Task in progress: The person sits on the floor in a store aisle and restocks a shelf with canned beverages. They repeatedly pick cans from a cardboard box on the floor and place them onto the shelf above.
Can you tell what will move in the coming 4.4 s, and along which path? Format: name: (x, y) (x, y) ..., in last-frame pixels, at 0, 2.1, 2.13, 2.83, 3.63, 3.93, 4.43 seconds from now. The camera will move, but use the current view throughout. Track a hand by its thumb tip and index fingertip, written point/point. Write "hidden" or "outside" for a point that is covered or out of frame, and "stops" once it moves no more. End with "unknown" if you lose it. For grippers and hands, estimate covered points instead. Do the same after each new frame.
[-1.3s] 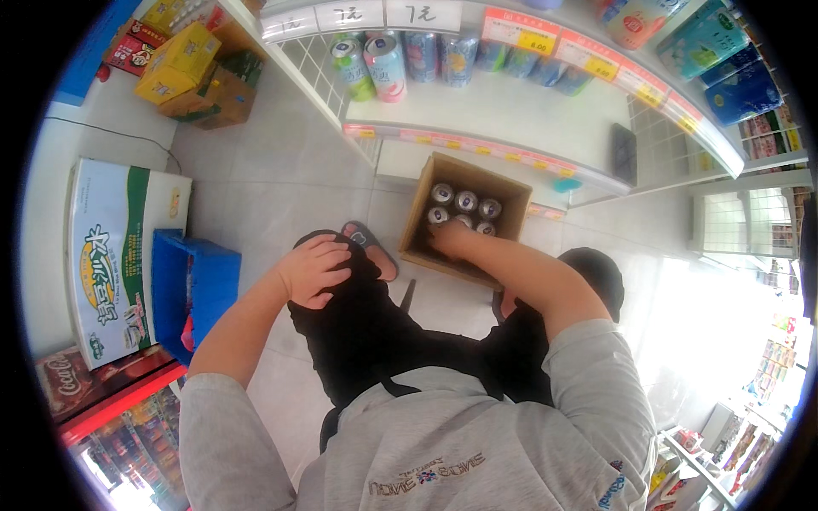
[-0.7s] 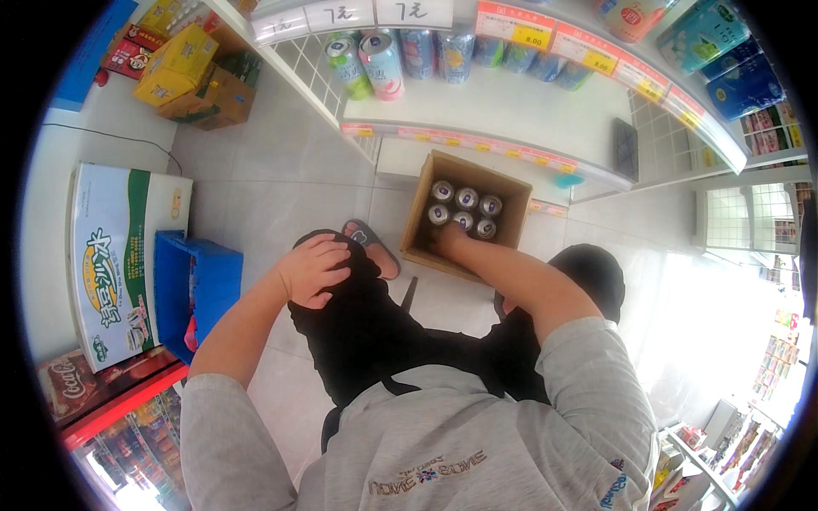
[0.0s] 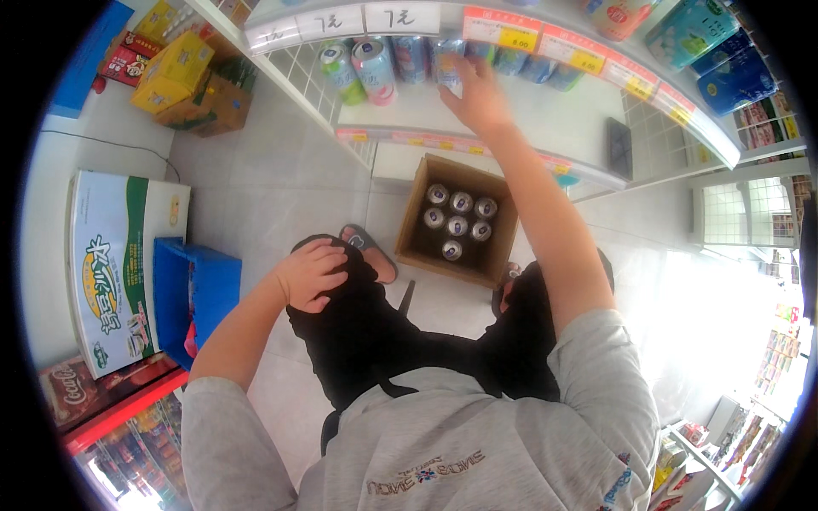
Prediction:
right hand: (439, 91)/(447, 59) (473, 260)/(471, 236) (473, 260)/(471, 237) (476, 254)/(476, 249) (435, 236)/(431, 234) (441, 242)/(440, 236) (438, 241)/(441, 239)

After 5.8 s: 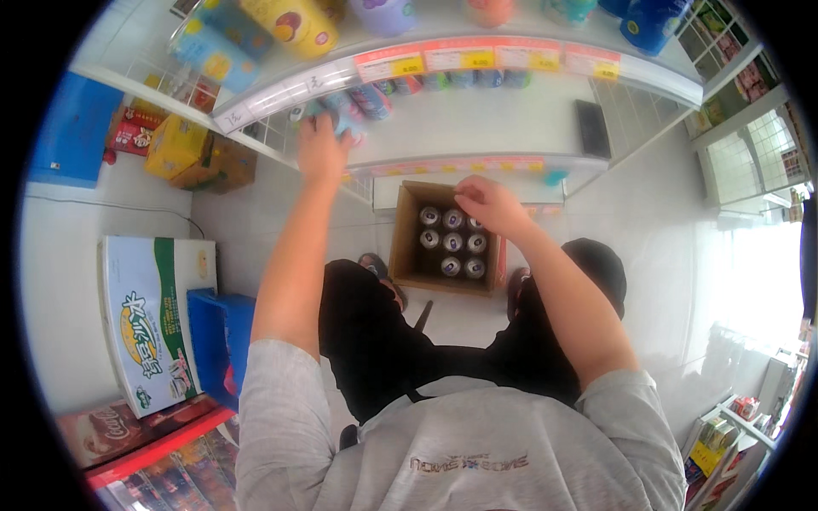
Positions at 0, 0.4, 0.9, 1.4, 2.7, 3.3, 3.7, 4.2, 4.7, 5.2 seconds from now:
blue and pink drink can: (343, 120) (351, 148) (428, 239) hidden (427, 261) stops
green and blue drink can: (304, 118) (304, 118) (304, 118) (304, 118) (304, 118) (319, 133) (341, 151) (419, 204) stops
left hand: (347, 133)/(329, 121) (355, 158)/(333, 127) (417, 249)/(419, 217) (417, 270)/(425, 239) (362, 146)/(347, 126) (308, 140)/(289, 137) (334, 155)/(305, 132) (413, 216)/(400, 183) (412, 228)/(407, 196) (419, 218)/(413, 192)
right hand: (459, 200)/(461, 193) (456, 192)/(459, 184) (451, 205)/(453, 191) (446, 207)/(447, 193) (441, 211)/(445, 199) (440, 211)/(443, 200) (445, 210)/(449, 203) (441, 222)/(449, 213) stops

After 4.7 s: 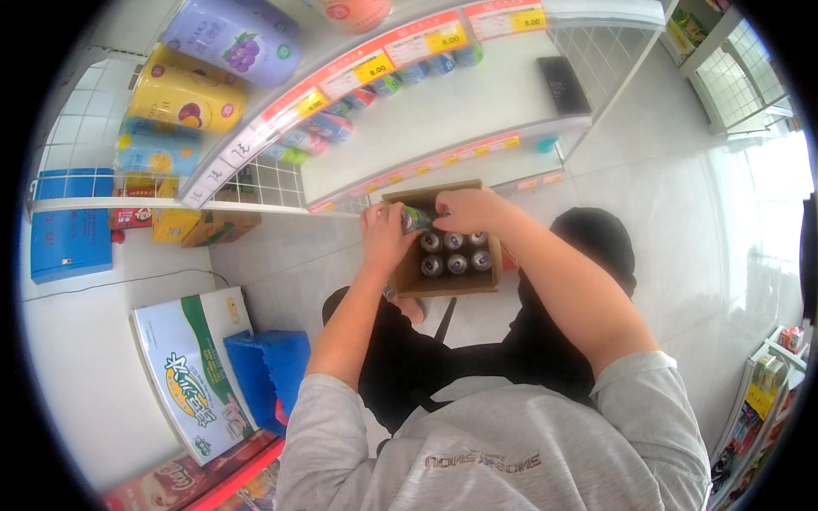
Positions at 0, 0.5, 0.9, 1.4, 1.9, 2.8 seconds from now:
blue and pink drink can: (303, 139) (303, 139) (303, 139) (306, 143) (303, 175) (425, 248)
left hand: (414, 233)/(400, 204) (417, 222)/(404, 199) (323, 161)/(299, 143) (305, 146)/(285, 142) (305, 176)/(278, 167) (423, 265)/(414, 233)

